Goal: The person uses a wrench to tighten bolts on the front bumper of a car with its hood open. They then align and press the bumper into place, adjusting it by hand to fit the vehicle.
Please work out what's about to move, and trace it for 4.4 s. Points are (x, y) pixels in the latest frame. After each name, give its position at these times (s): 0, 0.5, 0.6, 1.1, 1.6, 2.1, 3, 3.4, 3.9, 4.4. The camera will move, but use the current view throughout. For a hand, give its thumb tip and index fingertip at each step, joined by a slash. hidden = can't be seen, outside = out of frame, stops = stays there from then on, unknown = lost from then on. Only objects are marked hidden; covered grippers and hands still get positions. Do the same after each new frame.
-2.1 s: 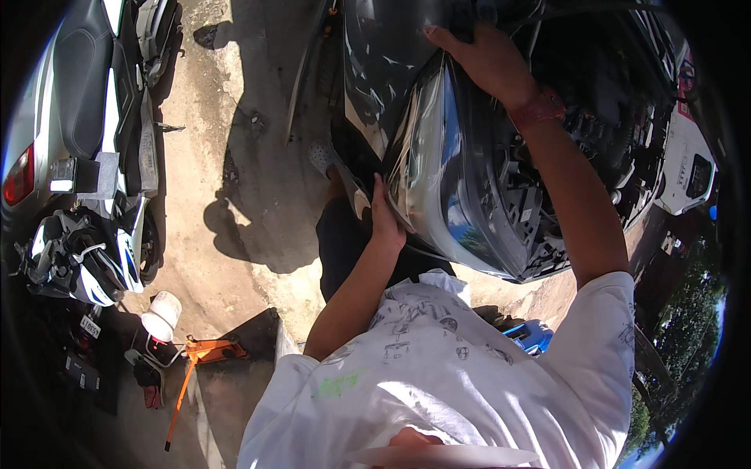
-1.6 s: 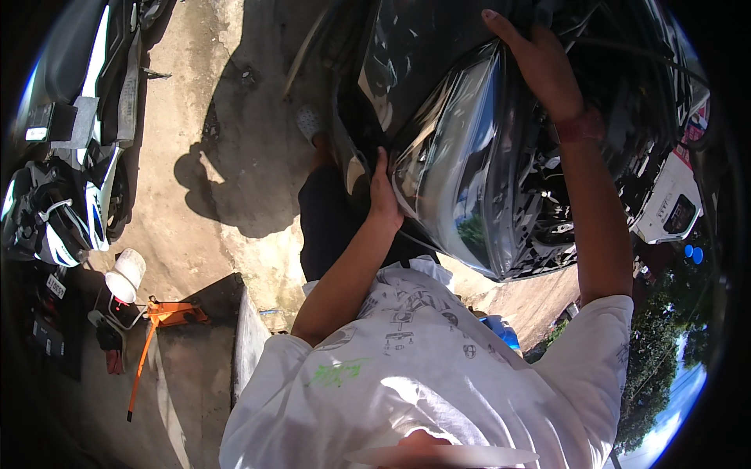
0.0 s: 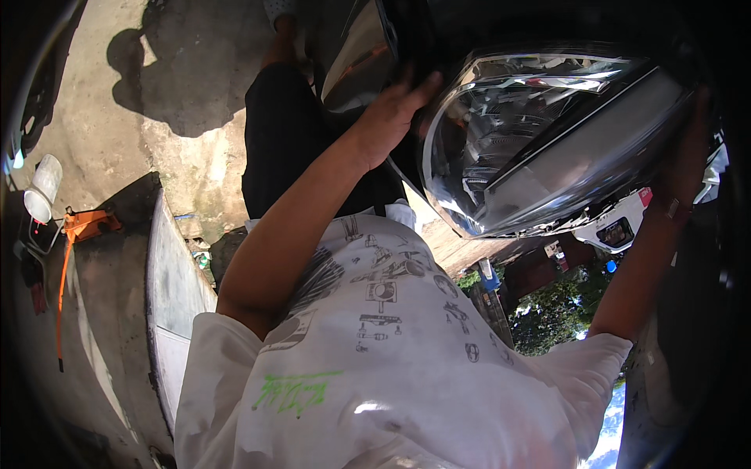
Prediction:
clear car headlight assembly: (546, 141) (529, 137) (526, 137) (531, 126) (540, 106) (533, 96) (509, 85) (513, 91) (526, 102) (541, 115)
left hand: (428, 74)/(430, 77) (427, 81)/(435, 60) (426, 77)/(435, 60) (437, 91)/(443, 67) (386, 41)/(415, 48) (390, 43)/(419, 52) (368, 59)/(399, 53) (366, 67)/(400, 64) (382, 72)/(406, 73) (409, 92)/(416, 82)

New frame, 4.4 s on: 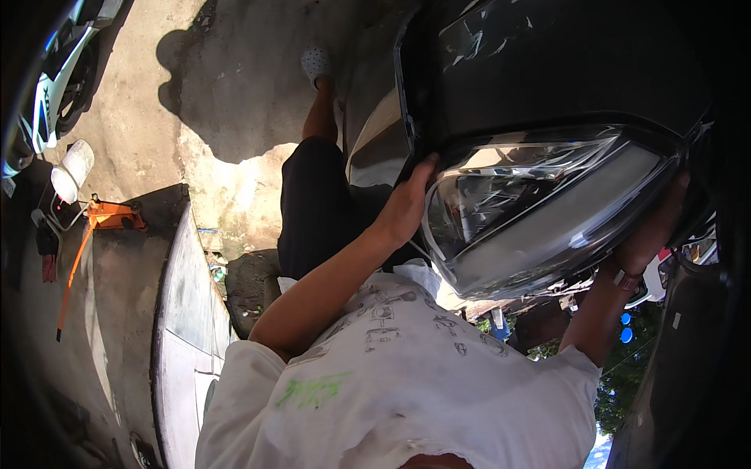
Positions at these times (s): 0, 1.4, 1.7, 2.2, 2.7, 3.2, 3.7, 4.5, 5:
clear car headlight assembly: (542, 205) (539, 216) (546, 199) (548, 196) (538, 189) (540, 191) (541, 194) (561, 195) (587, 199)
left hand: (425, 172)/(434, 158) (436, 159)/(451, 158) (434, 170)/(433, 138) (415, 133)/(439, 148) (411, 131)/(444, 136) (404, 127)/(446, 131) (404, 149)/(436, 153) (594, 8)/outside (592, 6)/outside
right hand: (683, 180)/(664, 149) (696, 197)/(705, 178) (697, 190)/(705, 171) (688, 181)/(672, 145) (667, 162)/(656, 128) (664, 151)/(661, 125) (682, 163)/(665, 133) (678, 153)/(660, 119) (668, 144)/(651, 118)

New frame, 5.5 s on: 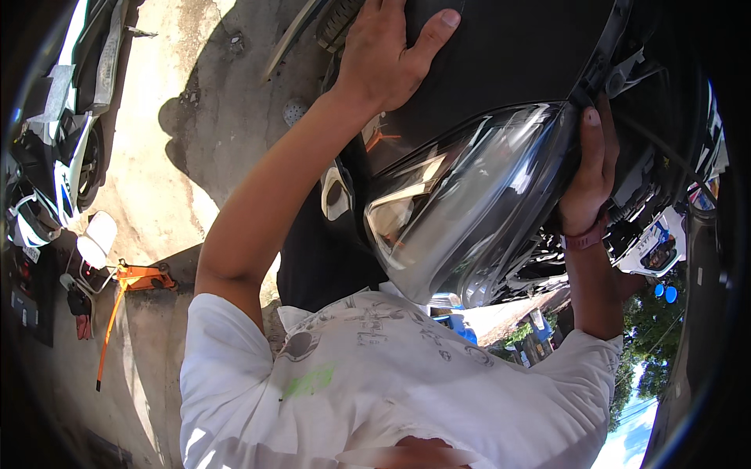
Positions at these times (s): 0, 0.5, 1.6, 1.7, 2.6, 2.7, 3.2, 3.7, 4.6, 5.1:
clear car headlight assembly: (469, 202) (441, 196) (444, 202) (441, 200) (407, 185) (396, 166) (407, 226) (387, 206) (388, 167) (397, 176)
left hand: (446, 19)/outside (560, 5)/outside unknown
right hand: (563, 128)/(592, 85) (574, 107)/(562, 84) (564, 106)/(554, 74) (566, 103)/(557, 72) (549, 78)/(535, 59) (545, 69)/(534, 52) (525, 13)/(507, 8) outside (543, 71)/(523, 53) (551, 79)/(535, 57)

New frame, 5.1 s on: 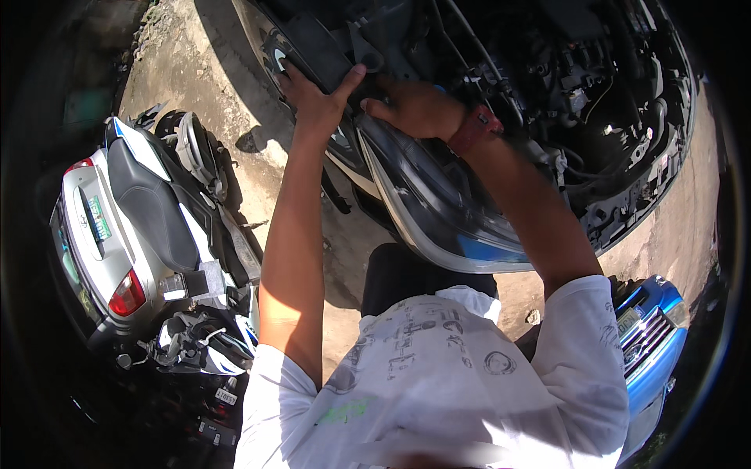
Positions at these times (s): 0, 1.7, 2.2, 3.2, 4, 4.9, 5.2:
clear car headlight assembly: (428, 205) (456, 225) stops
small dark bolt: hidden hidden hidden (353, 169) (322, 243) (377, 294) (438, 304)
right hand: (364, 106)/(378, 87) (394, 321)/(394, 305) (328, 279)/(328, 267) (349, 171)/(353, 168) (324, 238)/(322, 240) (382, 297)/(380, 291) (440, 305)/(437, 297)

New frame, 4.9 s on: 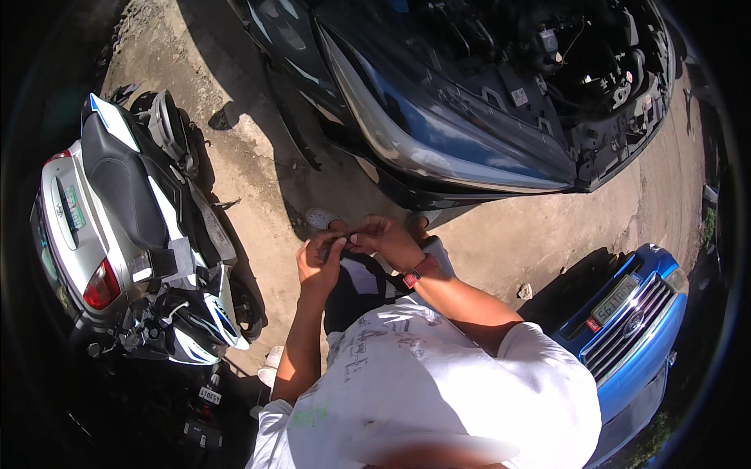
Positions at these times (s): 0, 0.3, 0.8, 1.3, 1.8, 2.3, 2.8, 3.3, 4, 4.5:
small dark bolt: (349, 238) (421, 231) (415, 134) outside outside outside outside outside outside outside
left hand: (341, 240)/(338, 234) (413, 236)/(410, 229) (407, 140)/(402, 129) (427, 28)/(408, 10) (426, 31)/(412, 25) (422, 15)/(415, 9) (445, 16)/(447, 4) (426, 25)/(425, 25) (424, 23)/(423, 14) (430, 20)/(431, 20)
right hand: (354, 240)/(352, 233) (423, 231)/(419, 223) (424, 140)/(419, 121) outside outside outside outside outside outside outside

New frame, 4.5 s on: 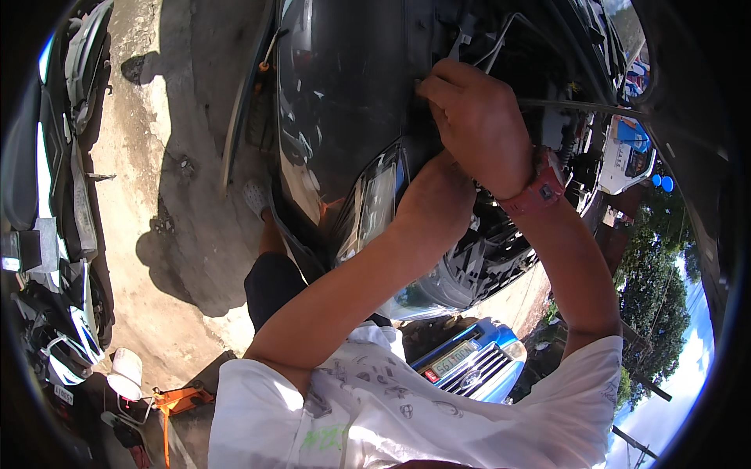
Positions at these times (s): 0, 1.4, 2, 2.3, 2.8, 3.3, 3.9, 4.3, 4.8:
left hand: (467, 193)/(462, 182) (459, 209)/(453, 190) (461, 206)/(448, 187) (461, 210)/(450, 187) (504, 208)/(496, 177) (233, 144)/(208, 119) (240, 366)/(242, 367) (159, 295)/(157, 280) (162, 325)/(163, 324)
right hand: (439, 102)/(427, 91) (434, 86)/(439, 70) (434, 89)/(439, 84) (436, 95)/(446, 91) (584, 210)/(589, 175) (455, 342)/(454, 339) (435, 324)/(438, 318) (456, 249)/(480, 224) (442, 223)/(465, 200)

